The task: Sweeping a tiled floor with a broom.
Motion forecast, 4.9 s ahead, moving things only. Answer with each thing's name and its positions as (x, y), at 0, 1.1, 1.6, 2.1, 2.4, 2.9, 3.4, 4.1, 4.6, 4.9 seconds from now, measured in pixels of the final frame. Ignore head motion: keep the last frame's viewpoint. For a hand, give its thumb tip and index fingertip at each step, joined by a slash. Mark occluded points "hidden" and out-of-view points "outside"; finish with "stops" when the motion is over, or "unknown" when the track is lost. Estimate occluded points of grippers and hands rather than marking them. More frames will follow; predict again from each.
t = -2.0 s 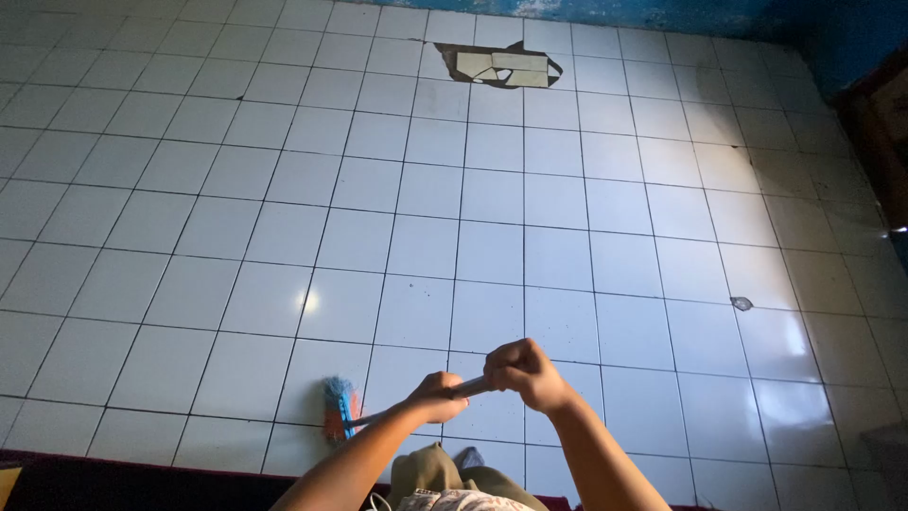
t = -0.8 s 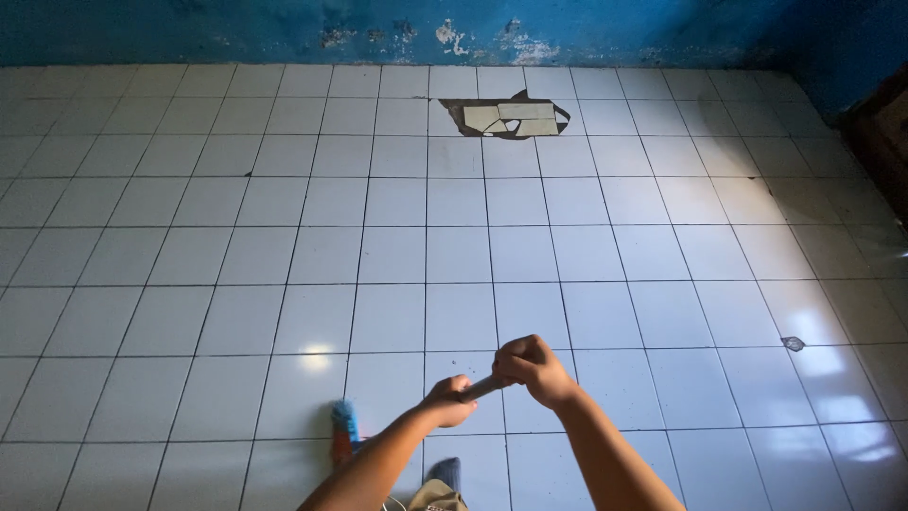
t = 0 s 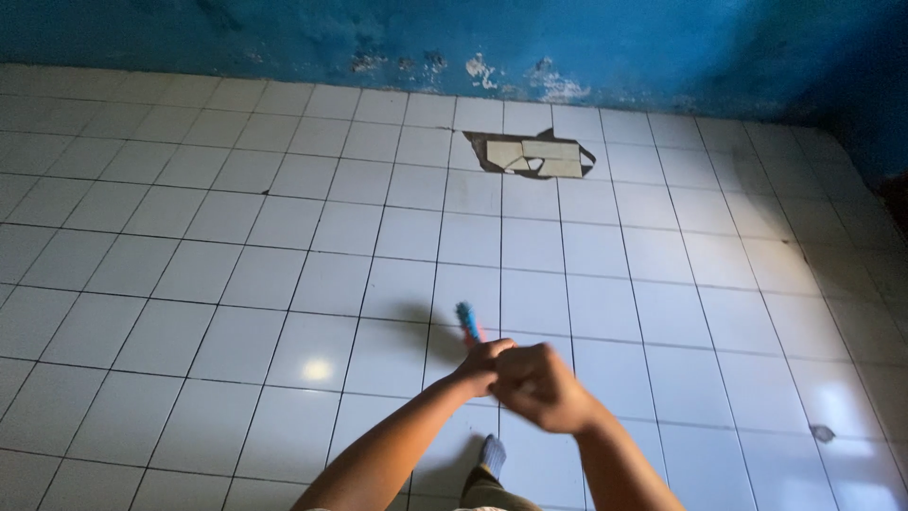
blue and orange broom with grey handle: (472, 332) (532, 231) (420, 178) (439, 164) (500, 128) (467, 93) (510, 78) (457, 20) (489, 7) outside
left hand: (520, 369)/(517, 357) (539, 275)/(538, 275) (509, 190)/(493, 196) (495, 194)/(485, 194) (506, 167)/(503, 176) (525, 124)/(514, 123) (545, 122)/(538, 121) (500, 60)/(493, 59) (510, 56)/(507, 54) (529, 31)/(526, 31)
right hand: (499, 392)/(508, 395) (526, 263)/(543, 259) (524, 128)/(535, 136) (489, 142)/(504, 142) (476, 144)/(489, 137) (547, 53)/(549, 58) (545, 57)/(556, 53) outside outside outside

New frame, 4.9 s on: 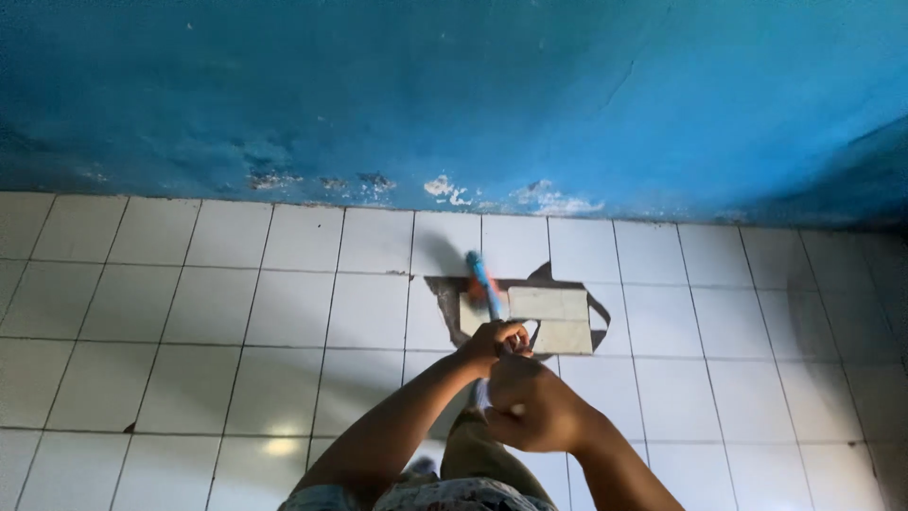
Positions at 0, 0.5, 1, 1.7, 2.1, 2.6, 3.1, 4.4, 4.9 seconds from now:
blue and orange broom with grey handle: (491, 299) (436, 229) (541, 189) (307, 177) (295, 161) (392, 145) (292, 231) (207, 420) (267, 387)
left hand: (529, 358)/(522, 347) (510, 268)/(494, 266) (566, 237)/(559, 238) (400, 213)/(391, 212) (386, 209)/(363, 214) (458, 207)/(446, 207) (389, 264)/(376, 264) (368, 372)/(353, 372) (354, 414)/(340, 409)
right hand: (492, 420)/(520, 419) (553, 256)/(555, 256) (549, 226)/(563, 226) (427, 143)/(420, 144) (361, 168)/(359, 167) (378, 157)/(401, 158) (401, 226)/(394, 226) (338, 341)/(328, 354) (195, 500)/(208, 499)

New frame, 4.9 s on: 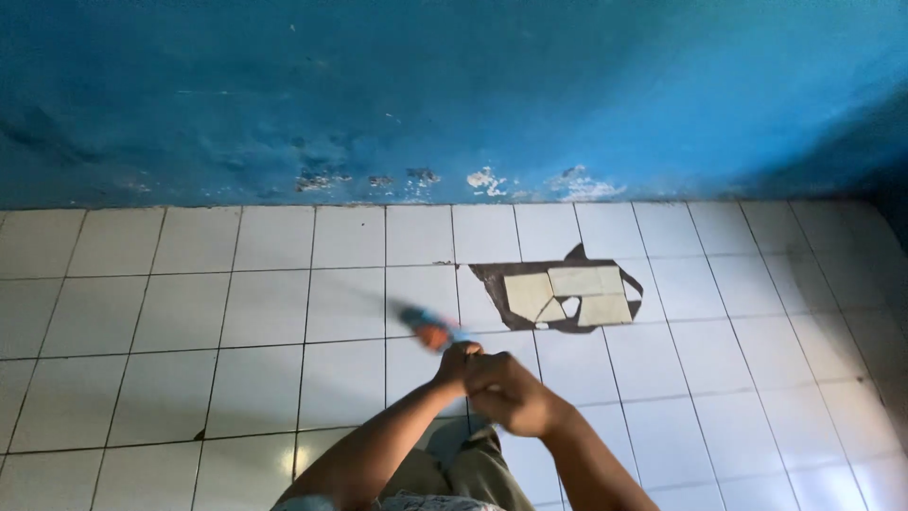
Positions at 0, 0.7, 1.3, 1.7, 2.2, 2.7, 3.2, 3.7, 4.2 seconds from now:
blue and orange broom with grey handle: (445, 334) (381, 436) outside outside outside outside outside outside outside
left hand: (491, 366)/(476, 364) (497, 429)/(474, 425) (544, 498)/(534, 497) outside outside outside outside outside outside
right hand: (480, 397)/(485, 398) (587, 438)/(573, 444) outside outside outside outside outside outside outside

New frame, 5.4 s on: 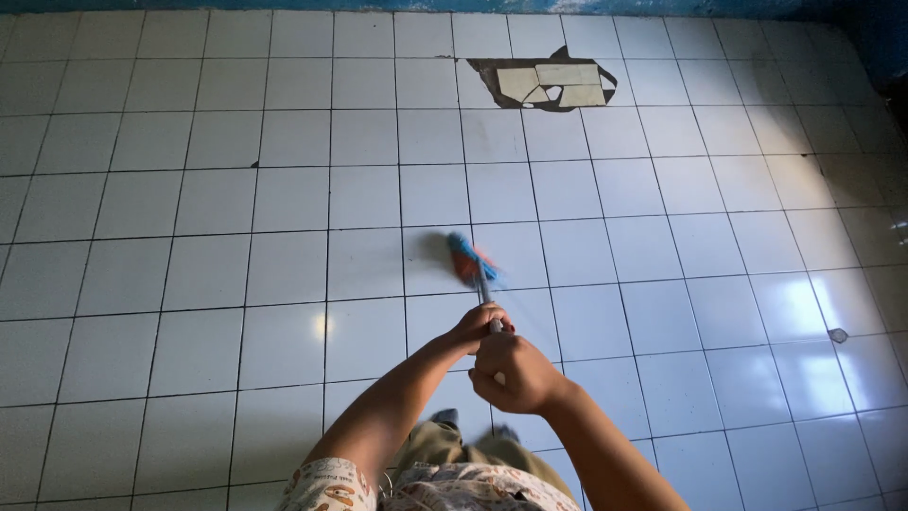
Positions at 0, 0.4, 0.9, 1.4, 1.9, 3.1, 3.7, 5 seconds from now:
blue and orange broom with grey handle: (482, 285) (445, 346) (442, 481) outside outside outside outside outside
left hand: (510, 333)/(506, 329) (536, 366)/(516, 359) (526, 457)/(507, 457) (594, 505)/(585, 501) outside outside outside outside
right hand: (480, 377)/(497, 382) (600, 385)/(598, 402) (589, 493)/outside outside outside outside outside outside

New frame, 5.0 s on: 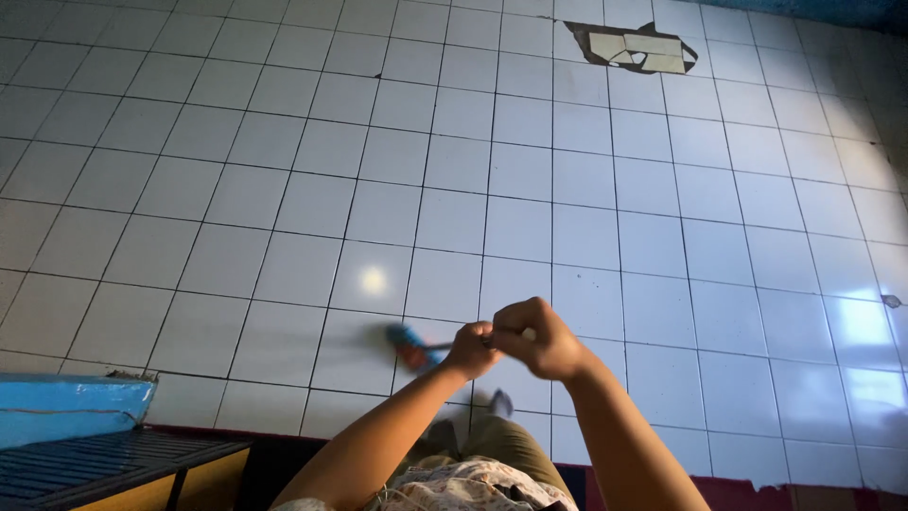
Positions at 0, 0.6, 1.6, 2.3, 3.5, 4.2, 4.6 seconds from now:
blue and orange broom with grey handle: (434, 346) (495, 218) (412, 172) (500, 38) outside outside outside
left hand: (513, 349)/(500, 352) (515, 248)/(510, 252) (474, 181)/(474, 182) (513, 101)/(517, 104) (542, 6)/outside outside outside
right hand: (495, 337)/(504, 345) (516, 261)/(535, 256) (508, 111)/(507, 127) (485, 51)/(495, 47) outside outside outside

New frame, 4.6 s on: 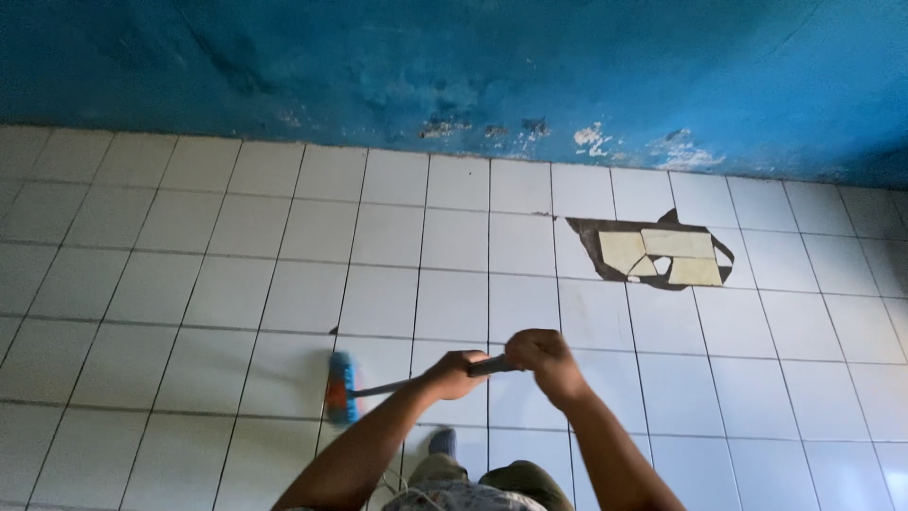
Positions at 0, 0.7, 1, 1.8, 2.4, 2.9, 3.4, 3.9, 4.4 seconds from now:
blue and orange broom with grey handle: (380, 389) (513, 225) (481, 194) (554, 132) (389, 104) (459, 66) (474, 31) (363, 88) (443, 75)
left hand: (488, 375)/(487, 370) (544, 270)/(539, 268) (544, 212)/(539, 215) (566, 186)/(569, 184) (460, 126)/(453, 129) (504, 112)/(505, 110) (512, 97)/(530, 78) (424, 130)/(422, 128) (486, 141)/(478, 137)
right hand: (516, 349)/(512, 360) (544, 259)/(562, 261) (605, 163)/(606, 173) (548, 145)/(562, 148) (488, 71)/(485, 79) (492, 50)/(500, 57) outside (445, 87)/(442, 96) (459, 40)/(476, 44)

